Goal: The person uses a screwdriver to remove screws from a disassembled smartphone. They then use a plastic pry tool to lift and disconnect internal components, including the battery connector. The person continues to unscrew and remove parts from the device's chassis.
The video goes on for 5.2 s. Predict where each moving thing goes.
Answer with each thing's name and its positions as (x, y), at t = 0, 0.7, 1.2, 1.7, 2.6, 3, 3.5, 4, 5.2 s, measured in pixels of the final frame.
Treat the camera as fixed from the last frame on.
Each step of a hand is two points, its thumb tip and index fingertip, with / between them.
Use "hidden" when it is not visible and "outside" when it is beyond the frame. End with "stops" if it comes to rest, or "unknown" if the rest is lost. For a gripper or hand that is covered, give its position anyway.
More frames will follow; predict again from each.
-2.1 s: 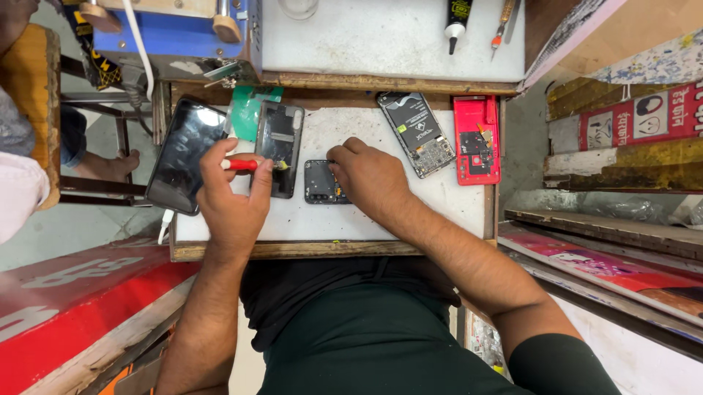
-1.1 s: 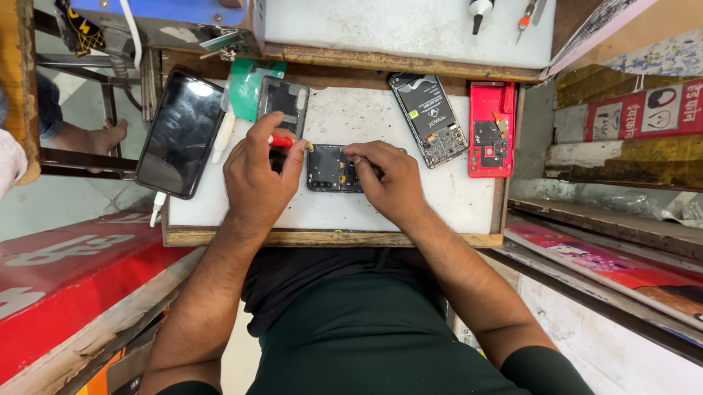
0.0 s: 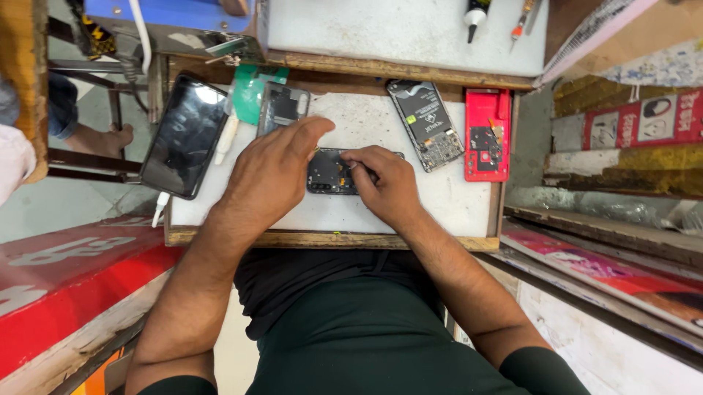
red-handled precision screwdriver: hidden (307, 138) (294, 141) (247, 155) (288, 150) (304, 148) (299, 142) (300, 143) (270, 165)
left hand: (316, 148)/(314, 122) (320, 146)/(313, 116) (310, 146)/(294, 119) (263, 150)/(234, 130) (313, 163)/(315, 140) (317, 154)/(308, 131) (312, 151)/(304, 125) (318, 147)/(307, 125) (284, 160)/(262, 142)
right hand: (355, 164)/(344, 155) (355, 165)/(344, 155) (350, 165)/(342, 155) (282, 160)/(281, 148) (363, 162)/(355, 154) (361, 163)/(353, 154) (359, 163)/(351, 153) (359, 163)/(351, 153) (327, 149)/(322, 139)

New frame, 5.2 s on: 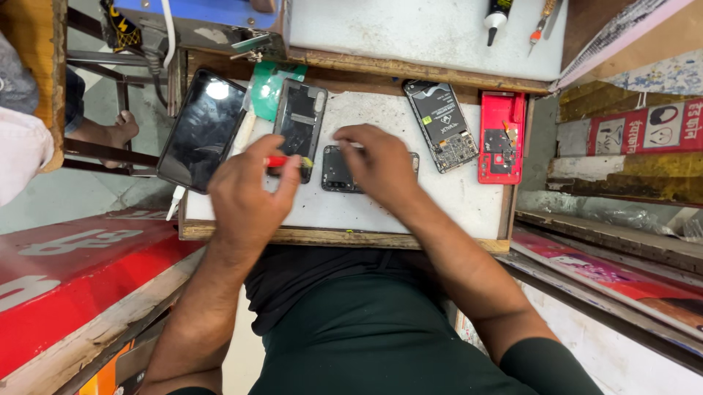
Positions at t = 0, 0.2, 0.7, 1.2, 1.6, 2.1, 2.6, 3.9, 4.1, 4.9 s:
red-handled precision screwdriver: (285, 161) (312, 165) (317, 168) (319, 166) (313, 165) (306, 162) (298, 160) (273, 171) (300, 176) hidden
left hand: (298, 157)/(278, 138) (320, 163)/(308, 140) (327, 171)/(323, 149) (331, 171)/(326, 150) (326, 169)/(327, 150) (328, 171)/(330, 149) (310, 162)/(294, 139) (289, 169)/(265, 151) (312, 178)/(296, 155) (323, 181)/(325, 161)
right hand: (340, 147)/(335, 137) (374, 153)/(369, 145) (370, 160)/(365, 151) (368, 162)/(362, 152) (367, 162)/(361, 152) (366, 162)/(361, 153) (332, 176)/(330, 160) (320, 152)/(307, 138) (360, 147)/(352, 136) (371, 161)/(363, 150)

